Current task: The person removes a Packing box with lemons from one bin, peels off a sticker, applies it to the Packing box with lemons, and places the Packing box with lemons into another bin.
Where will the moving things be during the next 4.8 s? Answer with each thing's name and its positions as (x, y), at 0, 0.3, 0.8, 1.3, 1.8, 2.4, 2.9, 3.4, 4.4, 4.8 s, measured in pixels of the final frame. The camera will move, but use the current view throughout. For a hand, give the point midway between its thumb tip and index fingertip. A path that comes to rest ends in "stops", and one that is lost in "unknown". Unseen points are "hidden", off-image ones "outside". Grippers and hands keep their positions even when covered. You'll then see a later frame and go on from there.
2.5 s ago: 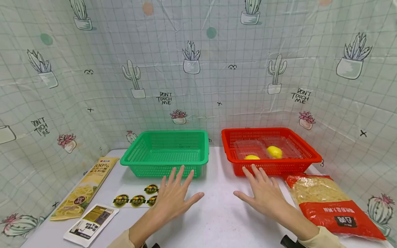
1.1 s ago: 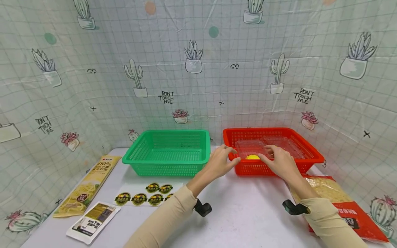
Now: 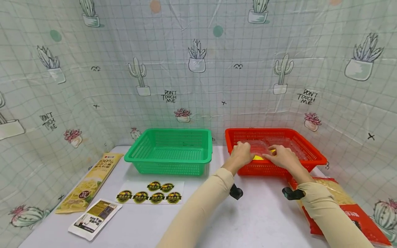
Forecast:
clear plastic box with a lemon: (256, 151) (257, 151) (257, 151) (257, 150) (256, 149) (255, 142) (253, 141) (248, 142) (235, 153) (233, 159)
left hand: (252, 153) (253, 154) (254, 155) (253, 154) (252, 152) (249, 139) (243, 134) (236, 134) (217, 142) (213, 145)
right hand: (265, 152) (265, 153) (265, 153) (264, 153) (264, 151) (264, 144) (262, 141) (262, 137) (252, 138) (250, 144)

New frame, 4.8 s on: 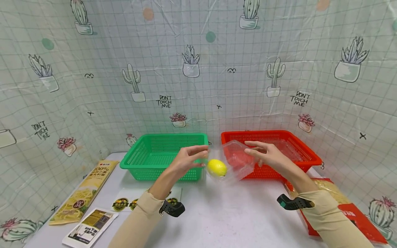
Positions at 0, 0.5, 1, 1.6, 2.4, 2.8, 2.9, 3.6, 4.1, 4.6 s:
clear plastic box with a lemon: (229, 163) (223, 171) (219, 180) (217, 191) (215, 197) stops
left hand: (209, 149) (204, 155) (199, 163) (198, 174) (197, 178) (196, 177) (196, 178) (181, 175) (163, 184) (155, 187)
right hand: (246, 147) (243, 157) (240, 168) (237, 180) (233, 185) stops

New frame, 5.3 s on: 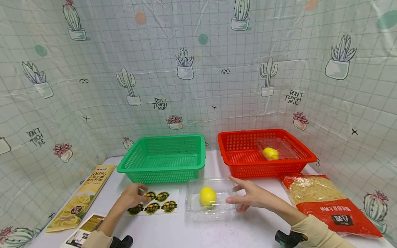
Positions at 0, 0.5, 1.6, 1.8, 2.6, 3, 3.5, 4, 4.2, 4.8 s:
round black and gold sticker: (150, 196) (150, 196) (149, 196) (149, 196) (148, 193) (148, 194) (148, 195) (147, 197) (148, 197) (157, 183)
left hand: (151, 194) (152, 194) (149, 193) (149, 192) (147, 189) (147, 190) (149, 193) (149, 194) (150, 193) (158, 179)

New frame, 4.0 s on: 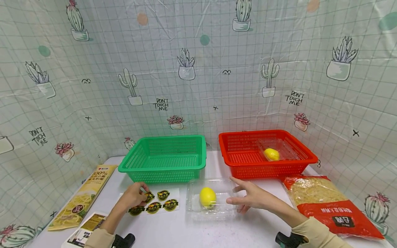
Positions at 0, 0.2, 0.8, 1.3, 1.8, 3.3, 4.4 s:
round black and gold sticker: (148, 197) (149, 197) (158, 183) (177, 180) (198, 181) (213, 185) (211, 189)
left hand: (150, 194) (150, 193) (159, 179) (176, 175) (196, 177) (209, 184) (207, 186)
right hand: (229, 187) (229, 187) (229, 186) (229, 187) (229, 188) (218, 182) (216, 188)

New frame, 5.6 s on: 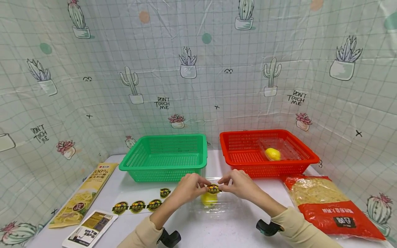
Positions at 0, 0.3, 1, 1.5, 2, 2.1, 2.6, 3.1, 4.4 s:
left hand: (211, 186) (208, 182) (211, 183) (211, 179) (212, 179) (211, 179) (212, 183) (212, 181) (201, 179)
right hand: (219, 185) (222, 181) (220, 182) (221, 181) (221, 181) (221, 182) (219, 183) (220, 181) (228, 184)

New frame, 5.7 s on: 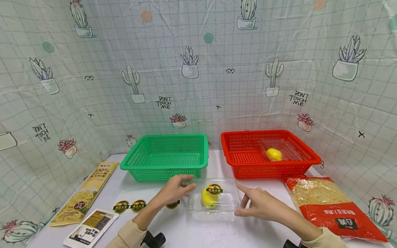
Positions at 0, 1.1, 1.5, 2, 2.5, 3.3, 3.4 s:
clear plastic box with a lemon: (214, 199) (215, 174) (209, 164) (199, 154) (191, 150) (184, 147) (184, 149)
round black and gold sticker: (214, 189) (215, 166) (209, 155) (199, 145) (189, 139) (182, 137) (183, 138)
left hand: (197, 180) (196, 161) (191, 154) (182, 151) (179, 147) (174, 144) (175, 145)
right hand: (235, 197) (241, 174) (235, 161) (222, 144) (212, 134) (200, 139) (197, 141)

